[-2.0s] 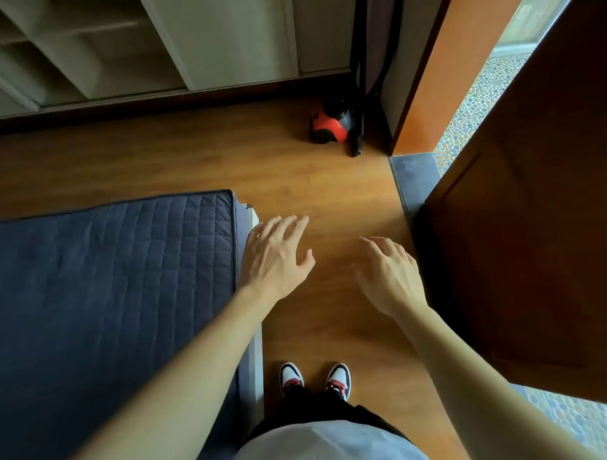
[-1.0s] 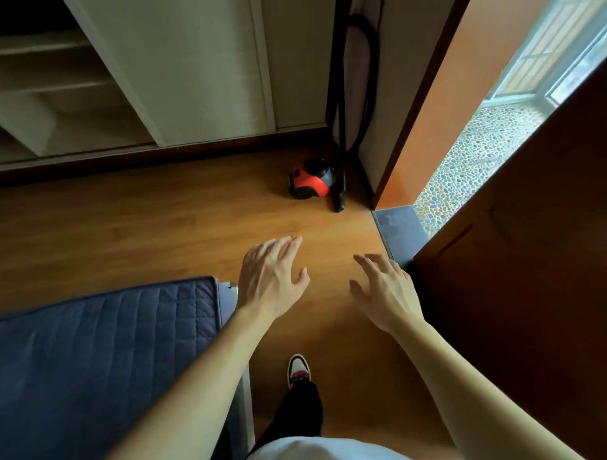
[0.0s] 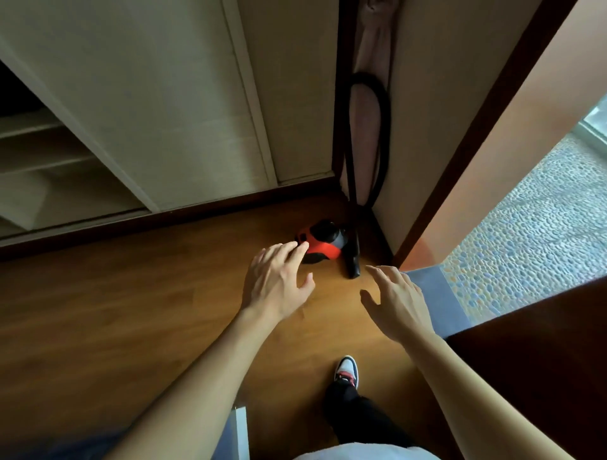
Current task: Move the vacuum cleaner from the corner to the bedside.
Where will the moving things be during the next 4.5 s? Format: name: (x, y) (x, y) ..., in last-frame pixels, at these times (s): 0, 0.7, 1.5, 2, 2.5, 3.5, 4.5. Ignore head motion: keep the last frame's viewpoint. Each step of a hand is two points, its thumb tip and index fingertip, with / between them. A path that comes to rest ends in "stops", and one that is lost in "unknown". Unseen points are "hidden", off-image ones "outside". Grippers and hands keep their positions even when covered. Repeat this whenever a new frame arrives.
left hand: (307, 275)/(300, 247) (313, 177)/(308, 163) (310, 131)/(311, 124) (328, 148)/(326, 142) (327, 192)/(324, 188) (333, 227)/(330, 223) (334, 226)/(328, 229)
right hand: (360, 292)/(367, 266) (359, 195)/(364, 184) (345, 151)/(352, 142) (355, 161)/(361, 160) (352, 197)/(357, 190) (347, 206)/(351, 203) (347, 203)/(349, 208)

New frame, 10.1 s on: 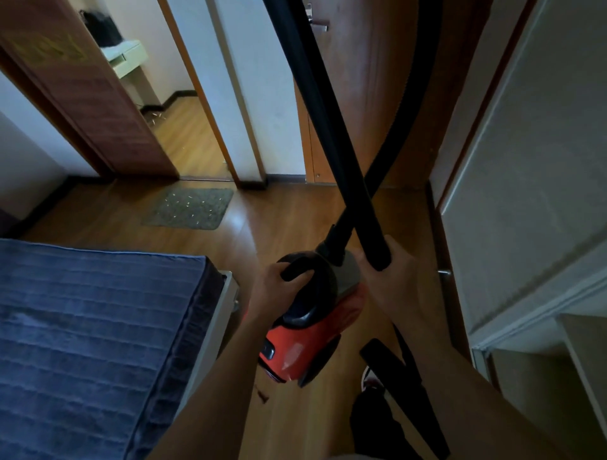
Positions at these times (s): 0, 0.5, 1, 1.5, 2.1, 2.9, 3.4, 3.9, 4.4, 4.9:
red and black vacuum cleaner: (307, 317) (324, 207) (286, 166) (233, 131) (196, 113) (143, 106) (85, 119) (33, 118) outside outside
black power cord with plug: (261, 394) (269, 276) (274, 210) hidden hidden hidden hidden hidden (12, 159) hidden
left hand: (309, 273)/(300, 289) (316, 188)/(313, 193) (280, 151)/(278, 155) (233, 121)/(232, 127) (188, 106)/(189, 110) (129, 102)/(130, 105) (76, 116)/(76, 121) (24, 115)/(22, 115) outside outside
right hand: (356, 253)/(366, 261) (351, 153)/(361, 157) (301, 128)/(307, 129) (241, 99)/(244, 98) (195, 86)/(196, 85) (137, 85)/(141, 82) (79, 95)/(85, 93) (34, 100)/(38, 95) outside outside

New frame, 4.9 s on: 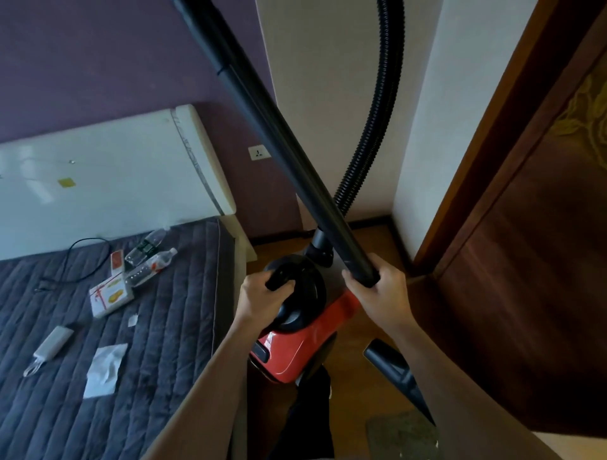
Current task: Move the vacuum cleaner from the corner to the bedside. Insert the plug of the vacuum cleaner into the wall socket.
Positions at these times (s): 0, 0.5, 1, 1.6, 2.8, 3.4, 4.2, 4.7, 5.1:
red and black vacuum cleaner: (298, 319) (300, 228) (308, 193) (318, 202) (335, 254) (340, 255) stops
left hand: (292, 284)/(287, 293) (293, 178)/(290, 176) (301, 144)/(298, 139) (321, 155)/(320, 149) (340, 236)/(337, 237) (348, 234)/(346, 236) (352, 234)/(351, 233) stops
right hand: (345, 275)/(351, 277) (329, 165)/(331, 162) (341, 125)/(345, 124) (358, 139)/(362, 135) (367, 205)/(371, 205) (374, 208)/(375, 208) stops

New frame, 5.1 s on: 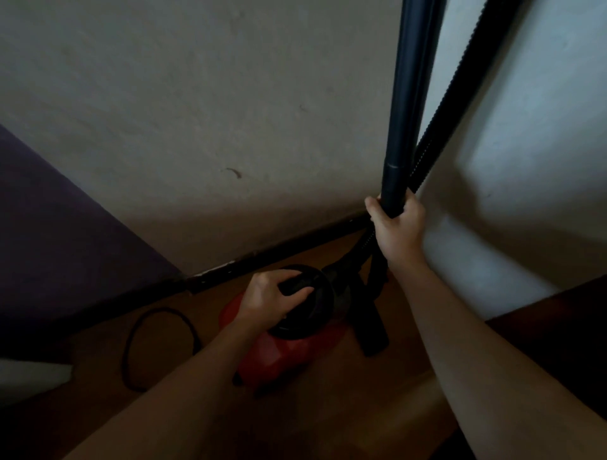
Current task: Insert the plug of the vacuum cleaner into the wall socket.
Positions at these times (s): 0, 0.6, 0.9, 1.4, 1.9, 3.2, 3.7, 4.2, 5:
black power cord with plug: (154, 337) (154, 337) (154, 337) (154, 337) (154, 337) (155, 349) (151, 356) (162, 383) (169, 379)
left hand: (307, 289)/(305, 275) (305, 290)/(302, 272) (278, 301)/(274, 278) (214, 341)/(210, 319) (198, 379)/(192, 355) (227, 366)/(221, 345) (226, 374)/(213, 363) (234, 390)/(233, 386) (218, 351)/(223, 344)
right hand: (369, 197)/(378, 200) (381, 197)/(418, 178) (359, 209)/(380, 185) (225, 322)/(225, 296) (223, 349)/(216, 320) (248, 339)/(240, 311) (241, 342)/(242, 315) (238, 343)/(248, 318) (233, 341)/(242, 316)

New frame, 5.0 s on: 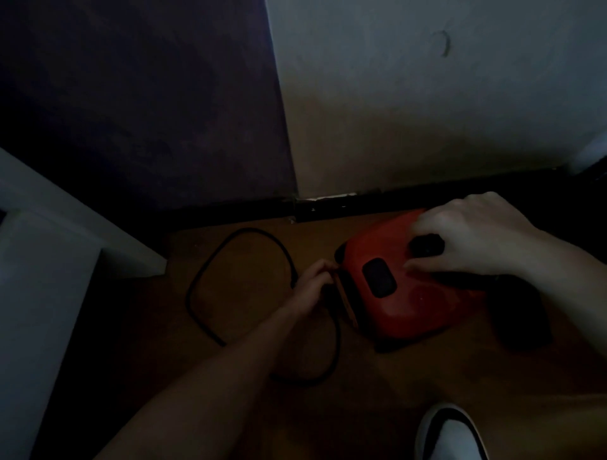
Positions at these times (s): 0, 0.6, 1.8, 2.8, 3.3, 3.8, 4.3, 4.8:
black power cord with plug: (256, 304) (250, 318) (255, 330) (248, 341) (249, 343) (252, 336) (251, 339) (251, 334)
left hand: (335, 284)/(342, 277) (354, 310)/(349, 317) (370, 308)/(363, 308) (356, 328)/(341, 334) (358, 342)/(352, 357) (317, 285)/(328, 275) (358, 343)/(353, 361) (318, 293)/(322, 287)
right hand: (397, 265)/(402, 242) (397, 265)/(405, 243) (398, 263)/(406, 241) (398, 264)/(407, 242) (396, 265)/(405, 242) (404, 264)/(411, 254) stops

